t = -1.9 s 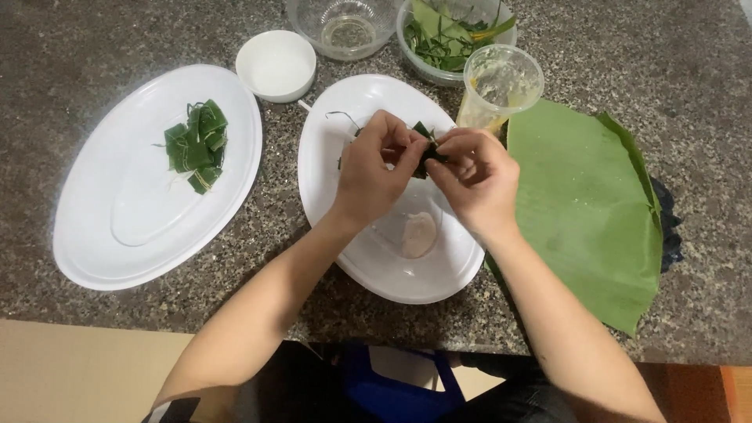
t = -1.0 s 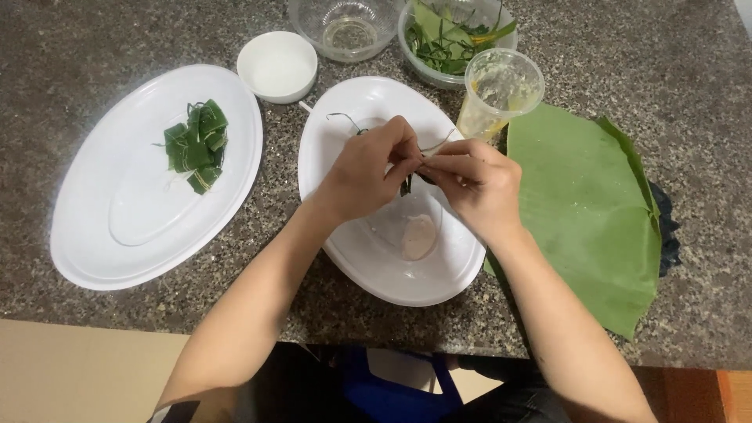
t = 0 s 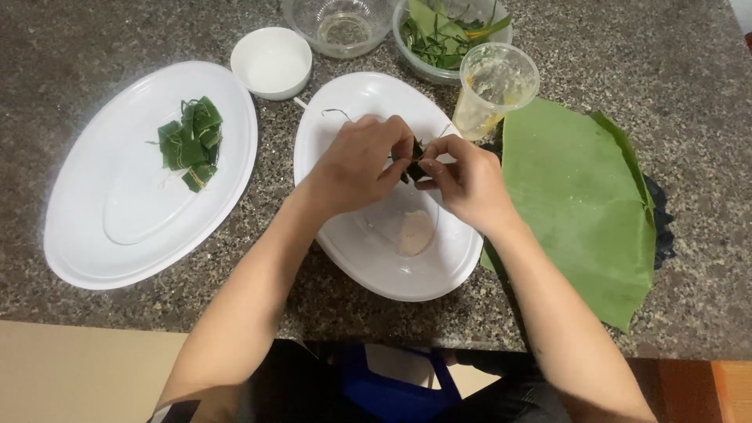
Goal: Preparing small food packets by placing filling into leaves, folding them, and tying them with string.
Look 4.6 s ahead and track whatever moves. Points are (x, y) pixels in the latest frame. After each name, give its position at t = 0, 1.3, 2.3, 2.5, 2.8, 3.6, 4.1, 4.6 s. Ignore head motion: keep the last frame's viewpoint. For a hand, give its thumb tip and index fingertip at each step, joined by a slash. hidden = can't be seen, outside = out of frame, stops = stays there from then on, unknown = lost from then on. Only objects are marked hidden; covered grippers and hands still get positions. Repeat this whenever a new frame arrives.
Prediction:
folded green leaf packet tied with pale string: (414, 163) (406, 156) (405, 158) (405, 163) (407, 166) (413, 191) (414, 178) (430, 178)
left hand: (403, 159)/(404, 155) (392, 150)/(393, 149) (386, 153)/(387, 146) (387, 156)/(386, 151) (392, 162)/(388, 156) (396, 167)/(391, 162) (412, 152)/(414, 150) (412, 175)/(423, 161)
right hand: (431, 164)/(426, 167) (428, 176)/(429, 176) (441, 166)/(433, 160) (440, 166)/(438, 166) (434, 166)/(436, 168) (412, 183)/(412, 180) (422, 169)/(423, 154) (430, 159)/(433, 143)

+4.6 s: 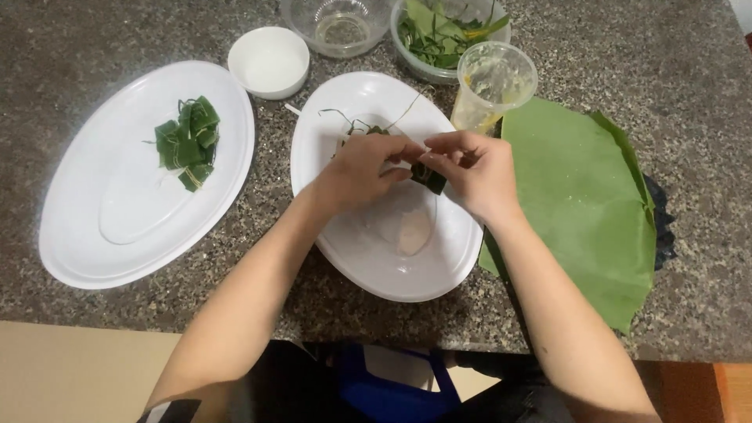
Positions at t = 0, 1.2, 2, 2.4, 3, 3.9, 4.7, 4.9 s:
folded green leaf packet tied with pale string: (428, 176) (429, 152) (424, 160) (429, 170) (442, 172) (421, 185) (414, 180) (407, 178)
left hand: (409, 173)/(421, 159) (414, 151)/(416, 142) (412, 133)/(410, 139) (423, 144)/(419, 148) (429, 158)/(415, 162) (426, 139)/(428, 159) (416, 134)/(414, 155) (412, 132)/(410, 154)
right hand: (428, 157)/(431, 141) (448, 131)/(454, 116) (454, 133)/(459, 137) (451, 131)/(452, 138) (464, 123)/(464, 128) (431, 142)/(434, 137) (420, 150)/(429, 153) (419, 152)/(418, 150)

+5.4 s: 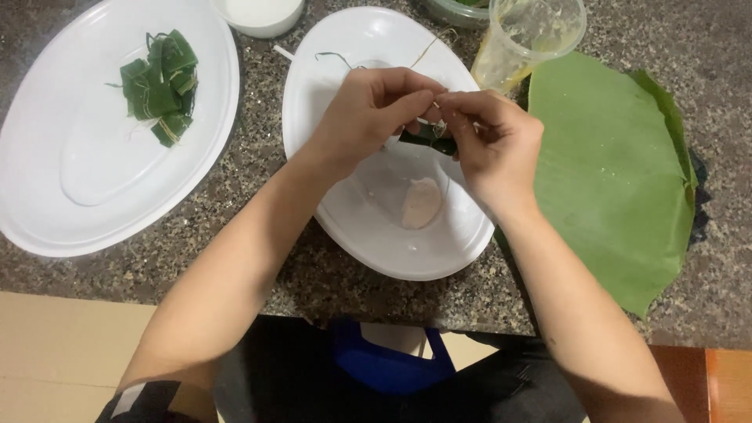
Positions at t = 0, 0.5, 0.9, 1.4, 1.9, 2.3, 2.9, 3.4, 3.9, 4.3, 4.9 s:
folded green leaf packet tied with pale string: (429, 139) (431, 137) (432, 139) (432, 131) (426, 125) (419, 118) (420, 96) (444, 93) (449, 99) (471, 84) (483, 73)
left hand: (432, 95)/(445, 98) (439, 107)/(436, 107) (444, 95)/(433, 109) (435, 89)/(428, 104) (433, 73)/(429, 89) (424, 66)/(422, 84) (388, 42)/(397, 60) (399, 50)/(405, 66) (402, 52)/(412, 70) (421, 66)/(424, 78) (446, 104)/(437, 114)
right hand: (445, 109)/(440, 105) (442, 112)/(439, 99) (434, 116)/(432, 91) (438, 113)/(437, 97) (436, 115)/(440, 102) (434, 112)/(440, 104) (428, 116)/(437, 116) (439, 111)/(443, 117) (460, 107)/(454, 125) (482, 92)/(497, 105) (492, 81)/(511, 87)

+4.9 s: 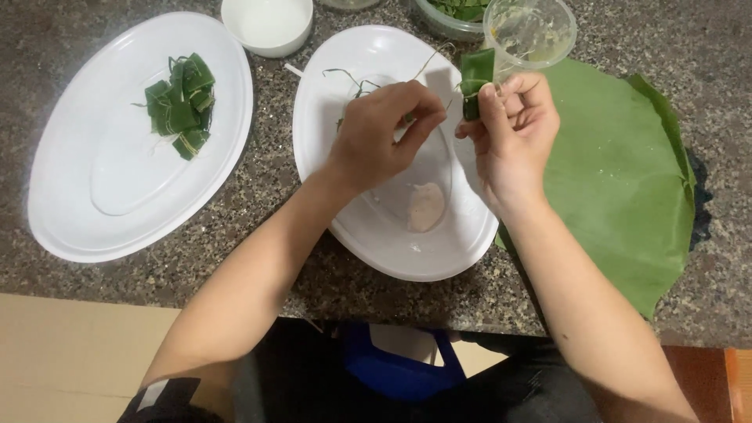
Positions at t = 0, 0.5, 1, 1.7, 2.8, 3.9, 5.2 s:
folded green leaf packet tied with pale string: (476, 82) (468, 91) (456, 95) (454, 88) (471, 89) (458, 91) (435, 100)
left hand: (441, 113)/(433, 122) (441, 111)/(440, 92) (432, 105)/(441, 97) (422, 98)/(427, 99) (409, 124)/(420, 114) (434, 209)/(430, 199) (436, 104)/(425, 109)
right hand: (485, 90)/(503, 95) (469, 106)/(489, 107) (451, 114)/(474, 116) (455, 104)/(468, 107) (477, 97)/(490, 97) (464, 101)/(478, 100) (441, 118)/(471, 119)

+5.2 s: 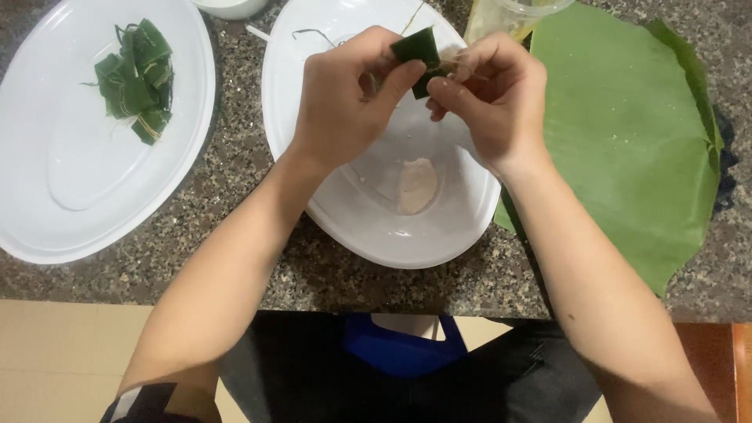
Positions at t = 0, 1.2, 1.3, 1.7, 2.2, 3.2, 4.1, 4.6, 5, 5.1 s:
folded green leaf packet tied with pale string: (419, 60) (390, 62) (391, 61) (427, 56) (415, 64) (413, 64) (423, 69) (406, 82) (386, 115) (385, 116)
long thin leaf-fibre string: (414, 15) (414, 15) (414, 15) (414, 15) (414, 15) (414, 15) (414, 15) (414, 15) (408, 74) (404, 78)
left hand: (419, 65)/(407, 72) (410, 65)/(395, 66) (408, 63)/(400, 65) (411, 83)/(438, 43) (427, 81)/(424, 38) (410, 68)/(409, 61) (416, 74)/(409, 67) (365, 65)/(359, 37) (373, 91)/(370, 56) (371, 74)/(371, 52)
right hand: (429, 82)/(463, 82) (451, 98)/(434, 86) (434, 108)/(423, 86) (427, 85)/(440, 70) (438, 76)/(447, 75) (430, 75)/(440, 59) (435, 74)/(459, 72) (432, 80)/(446, 88) (419, 116)/(414, 117) (413, 119)/(411, 112)

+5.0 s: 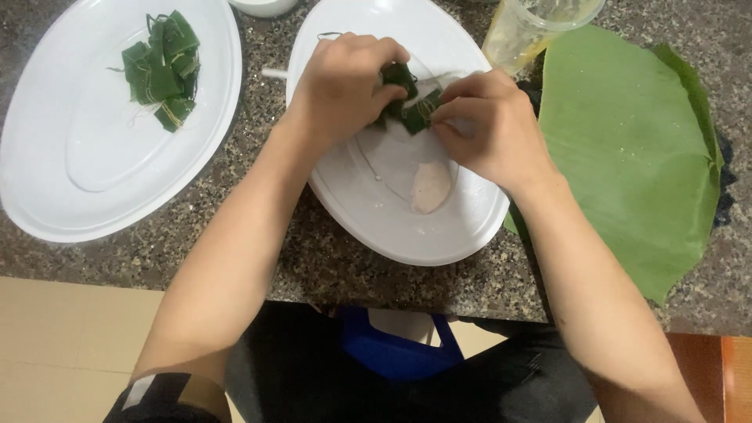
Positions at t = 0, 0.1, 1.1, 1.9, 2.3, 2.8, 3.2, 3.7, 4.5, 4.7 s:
folded green leaf packet: (398, 80) (399, 78) (456, 77) (538, 29) (588, 18) (463, 81) (448, 89) (484, 57) (497, 45) (507, 41)
long thin leaf-fibre string: (438, 76) (437, 79) hidden (465, 81) (427, 44) (391, 34) (393, 87) (443, 52) (423, 64) (438, 80)
left hand: (395, 94)/(396, 60) (396, 77)/(399, 55) (448, 81)/(448, 64) (453, 100)/(458, 99) (431, 51)/(431, 67) (425, 40)/(425, 59) (451, 78)/(464, 70) (444, 59)/(446, 60) (445, 62)/(443, 67) (453, 75)/(453, 83)
right hand: (440, 120)/(435, 120) (435, 121)/(434, 115) (444, 88)/(457, 93) (538, 41)/(529, 51) (589, 14)/(581, 28) (466, 93)/(471, 99) (455, 87)/(466, 97) (483, 62)/(496, 74) (503, 50)/(517, 43) (515, 44)/(525, 49)

